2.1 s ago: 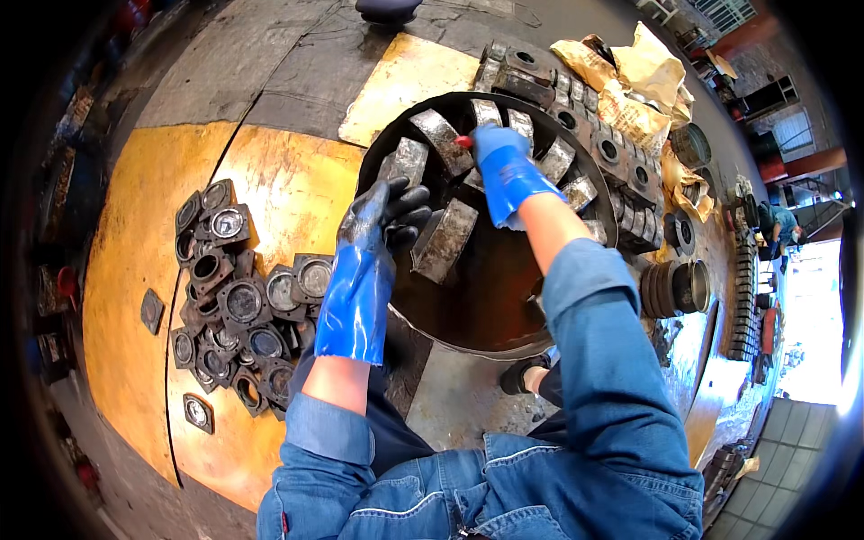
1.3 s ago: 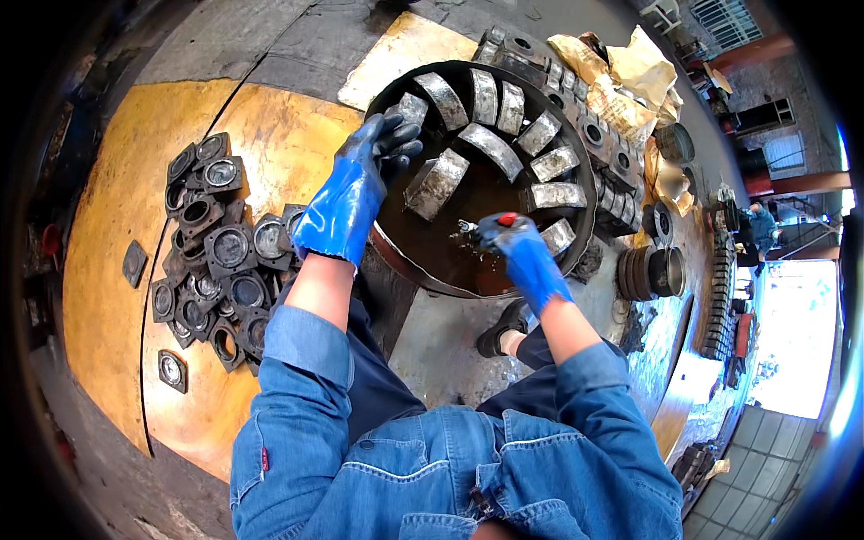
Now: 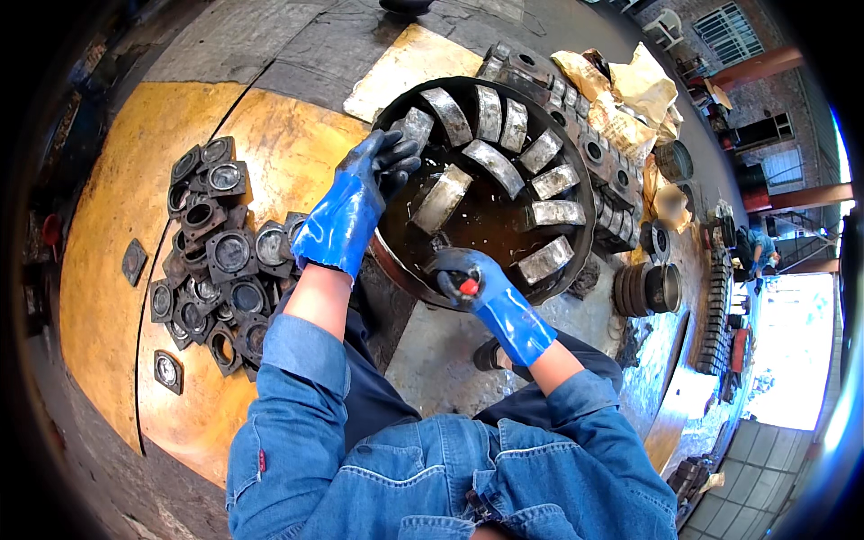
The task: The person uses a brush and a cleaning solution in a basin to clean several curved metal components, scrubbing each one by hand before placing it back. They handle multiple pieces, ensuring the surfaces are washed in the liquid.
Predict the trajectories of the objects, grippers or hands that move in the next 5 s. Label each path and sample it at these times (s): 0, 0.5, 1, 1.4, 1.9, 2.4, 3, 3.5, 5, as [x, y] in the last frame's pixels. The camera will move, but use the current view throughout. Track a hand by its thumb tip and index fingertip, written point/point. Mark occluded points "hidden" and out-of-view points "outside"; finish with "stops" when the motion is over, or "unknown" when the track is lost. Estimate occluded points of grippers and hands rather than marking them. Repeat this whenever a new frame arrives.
red-tipped cleaning brush: [455, 269] [496, 230] [486, 173] [447, 268] [505, 213] [496, 148] [501, 233] [523, 173] [564, 277]
left hand: [377, 131]/[396, 134] [376, 131]/[394, 132] [361, 129]/[379, 133] [375, 134]/[395, 126] [388, 141]/[402, 147] [400, 140]/[416, 148] [415, 140]/[430, 148] [408, 142]/[418, 147] [453, 171]/[460, 173]
right hand: [445, 273]/[441, 268] [500, 223]/[485, 213] [471, 170]/[478, 168] [437, 271]/[434, 265] [500, 213]/[497, 205] [492, 150]/[489, 141] [491, 240]/[497, 237] [514, 168]/[510, 158] [562, 277]/[562, 264]

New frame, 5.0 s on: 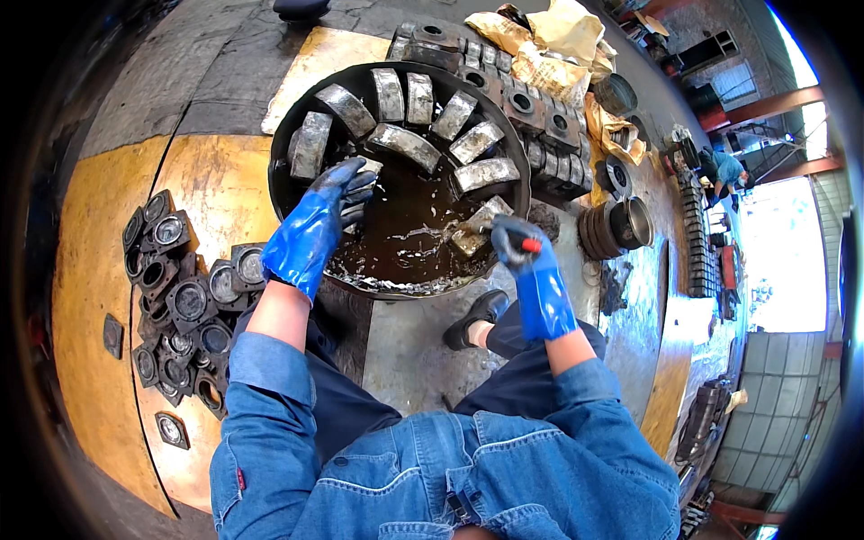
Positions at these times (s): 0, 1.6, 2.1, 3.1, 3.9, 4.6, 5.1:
red-tipped cleaning brush: [502, 238] [529, 200] [405, 236] [510, 173] [467, 187] [434, 202] [469, 164]
left hand: [349, 163]/[364, 162] [345, 154]/[366, 153] [343, 154]/[364, 153] [339, 154]/[354, 154] [341, 159]/[356, 156] [331, 156]/[350, 150] [331, 157]/[347, 158]
right hand: [500, 239]/[497, 225] [520, 196]/[520, 193] [405, 246]/[412, 246] [517, 166]/[506, 164] [468, 181]/[466, 174] [430, 193]/[430, 186] [457, 165]/[452, 159]

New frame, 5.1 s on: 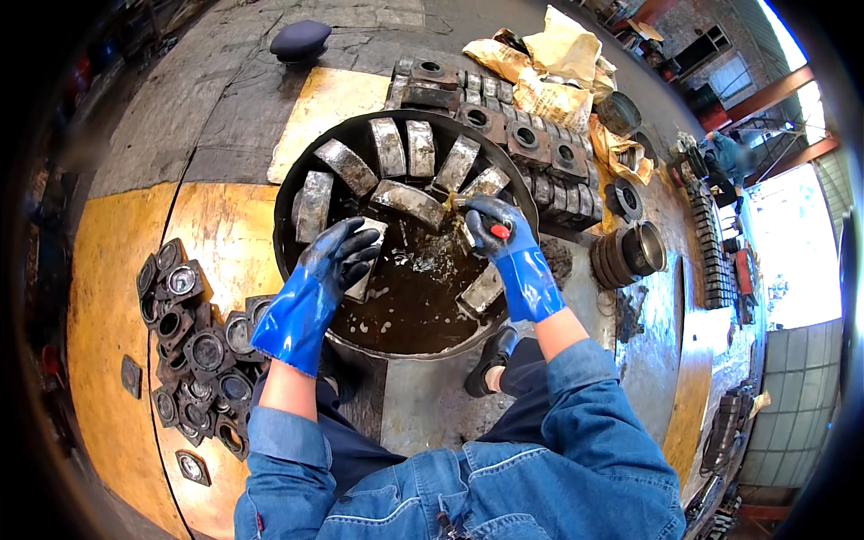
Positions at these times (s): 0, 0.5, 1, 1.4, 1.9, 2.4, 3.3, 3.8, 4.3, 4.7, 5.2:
red-tipped cleaning brush: [481, 219] [535, 171] [523, 167] [474, 221] [449, 256] [487, 165] [506, 138] [473, 218] [436, 257] [454, 166] [442, 128]
left hand: [339, 225]/[357, 223] [349, 229]/[361, 230] [354, 230]/[367, 231] [346, 230]/[362, 230] [344, 227]/[361, 225] [342, 233]/[357, 234] [359, 233]/[373, 233] [349, 227]/[366, 225] [345, 226]/[362, 224] [350, 232]/[364, 231] [352, 239]/[364, 235]
right hand: [469, 220]/[463, 214] [518, 175]/[514, 167] [515, 169]/[515, 166] [472, 217]/[469, 203] [440, 273]/[440, 266] [478, 161]/[475, 155] [498, 134]/[497, 130] [466, 215]/[464, 211] [437, 273]/[440, 269] [446, 165]/[440, 157] [442, 126]/[435, 122]

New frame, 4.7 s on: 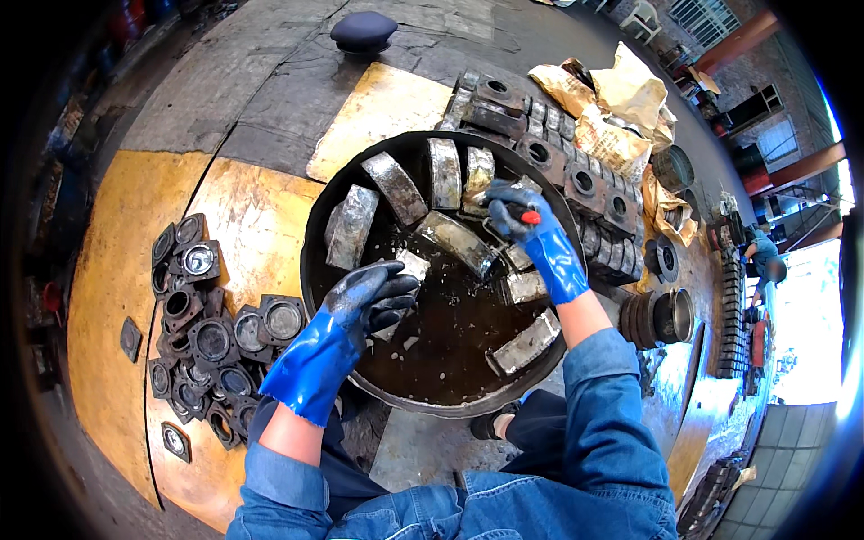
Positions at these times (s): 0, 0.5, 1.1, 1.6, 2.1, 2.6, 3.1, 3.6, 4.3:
red-tipped cleaning brush: [506, 208] [497, 158] [460, 258] [448, 307] [471, 195] [459, 161] [465, 311] [470, 229] [428, 191]
left hand: [383, 269]/[397, 265] [383, 274]/[396, 269] [353, 248]/[372, 246] [364, 255]/[386, 254] [379, 258]/[396, 258] [375, 265]/[393, 262] [332, 240]/[351, 236] [353, 266]/[373, 254] [326, 243]/[344, 236]
right hand: [498, 204]/[492, 195] [498, 156]/[491, 149] [451, 259]/[447, 265] [447, 316]/[452, 310] [459, 191]/[454, 179] [452, 164]/[446, 158] [453, 316]/[449, 309] [452, 234]/[443, 221] [412, 194]/[407, 190]

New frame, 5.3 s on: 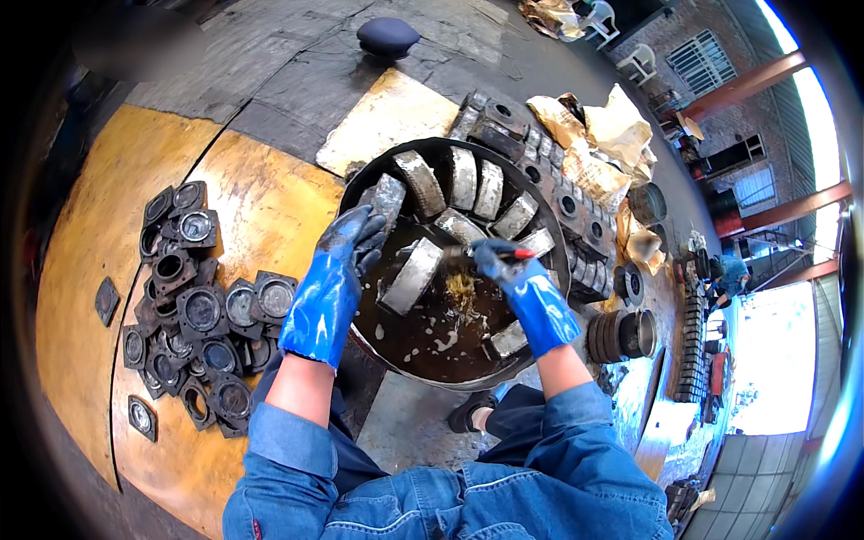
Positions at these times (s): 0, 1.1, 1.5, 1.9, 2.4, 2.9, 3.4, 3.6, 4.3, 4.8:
red-tipped cleaning brush: [489, 252] [453, 222] [485, 307] [489, 269] [431, 180] [372, 281] [386, 244] [401, 223] [385, 272] [383, 238]
left hand: [358, 211]/[365, 208] [349, 207]/[357, 202] [346, 209]/[359, 197] [349, 222]/[355, 211] [337, 225]/[342, 203] [313, 234]/[319, 210] [318, 241]/[322, 219] unknown
right hand: [478, 255]/[472, 250] [445, 225]/[442, 217] [474, 302]/[471, 300] [472, 264]/[466, 256] [424, 176]/[418, 175] [357, 271]/[352, 262] [371, 249]/[366, 241] [385, 218]/[380, 204] [371, 264]/[365, 255] [363, 244]/[358, 238]

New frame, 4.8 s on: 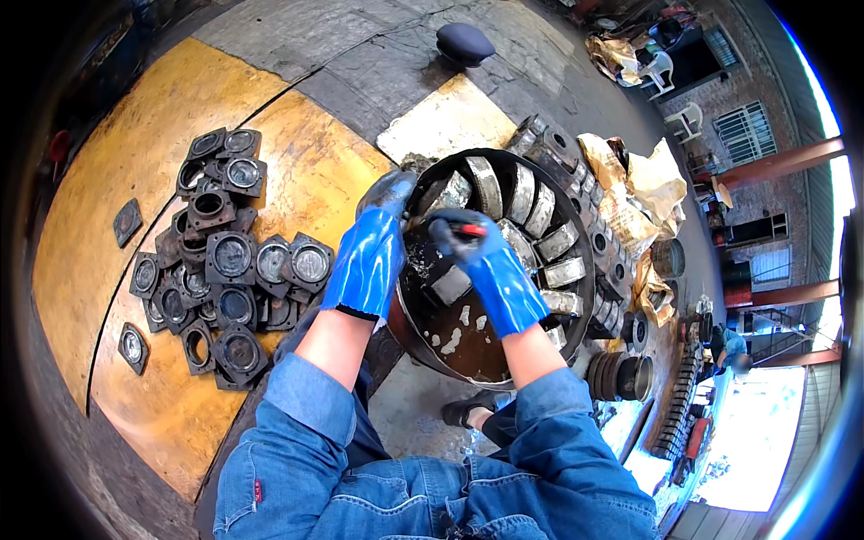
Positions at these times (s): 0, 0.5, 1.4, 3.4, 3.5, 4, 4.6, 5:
red-tipped cleaning brush: [452, 228] [486, 180] [503, 333] [516, 317] [500, 314] [516, 314] [490, 329] [484, 321]
left hand: [400, 187]/[404, 173] [427, 187]/[431, 178] [486, 273]/[482, 272] [476, 279]/[477, 297] [476, 276]/[475, 286] [477, 269]/[479, 283] [465, 244]/[484, 253] [460, 231]/[483, 241]
right hand: [432, 228]/[427, 221] [483, 173]/[483, 171] [486, 339]/[487, 338] [515, 314]/[508, 311] [496, 320]/[495, 318] [522, 309]/[509, 305] [507, 323]/[495, 312] [495, 317]/[490, 310]

